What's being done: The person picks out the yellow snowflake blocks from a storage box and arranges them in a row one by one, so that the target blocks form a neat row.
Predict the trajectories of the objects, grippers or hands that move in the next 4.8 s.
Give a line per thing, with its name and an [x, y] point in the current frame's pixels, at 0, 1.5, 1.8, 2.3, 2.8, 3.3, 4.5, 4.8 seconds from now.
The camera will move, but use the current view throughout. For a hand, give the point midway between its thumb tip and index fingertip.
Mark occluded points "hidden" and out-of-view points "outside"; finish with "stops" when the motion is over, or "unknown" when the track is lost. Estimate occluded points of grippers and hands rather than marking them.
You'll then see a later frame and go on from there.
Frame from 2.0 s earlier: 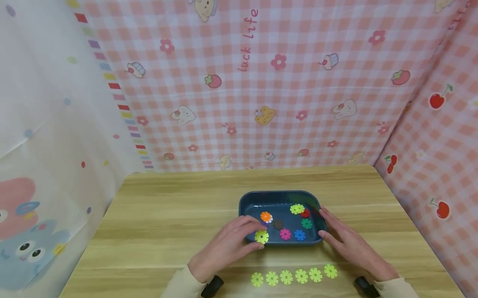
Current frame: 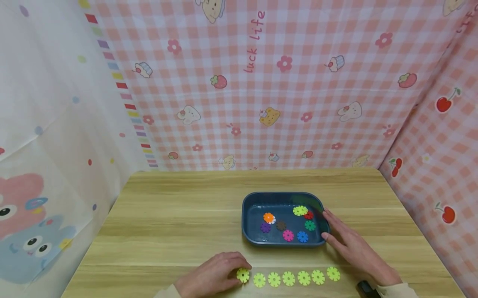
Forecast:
yellow snowflake block: [298, 211] [298, 211] [298, 211] [298, 211] [298, 211] [298, 212] [295, 219] [292, 222]
left hand: [247, 271] [248, 275] [254, 265] [275, 233] [293, 214] [304, 212] [295, 217] [291, 217]

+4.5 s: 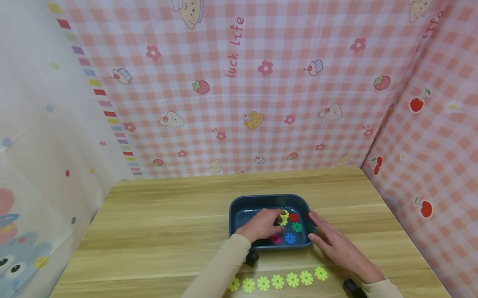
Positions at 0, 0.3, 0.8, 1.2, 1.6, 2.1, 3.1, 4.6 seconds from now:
yellow snowflake block: [283, 221] [280, 224] [280, 224] [279, 225] [280, 225] [279, 223] [262, 219] [227, 236]
left hand: [282, 218] [279, 219] [279, 222] [278, 223] [279, 221] [277, 217] [261, 211] [226, 228]

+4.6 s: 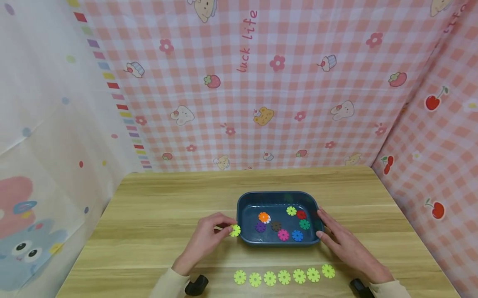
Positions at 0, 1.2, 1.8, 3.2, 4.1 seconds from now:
yellow snowflake block: [235, 231] [228, 262] [225, 272] [223, 275] [222, 276]
left hand: [234, 223] [229, 254] [226, 263] [222, 265] [260, 226]

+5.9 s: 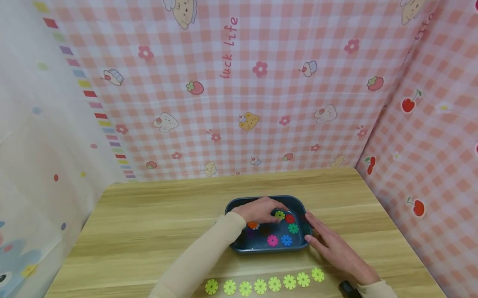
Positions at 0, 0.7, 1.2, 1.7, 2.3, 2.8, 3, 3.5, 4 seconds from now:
yellow snowflake block: [279, 215] [275, 221] [275, 222] [275, 222] [278, 215] [277, 212] [274, 214] [270, 217] hidden
left hand: [281, 214] [276, 218] [275, 220] [274, 221] [278, 214] [276, 211] [274, 212] [269, 216] unknown

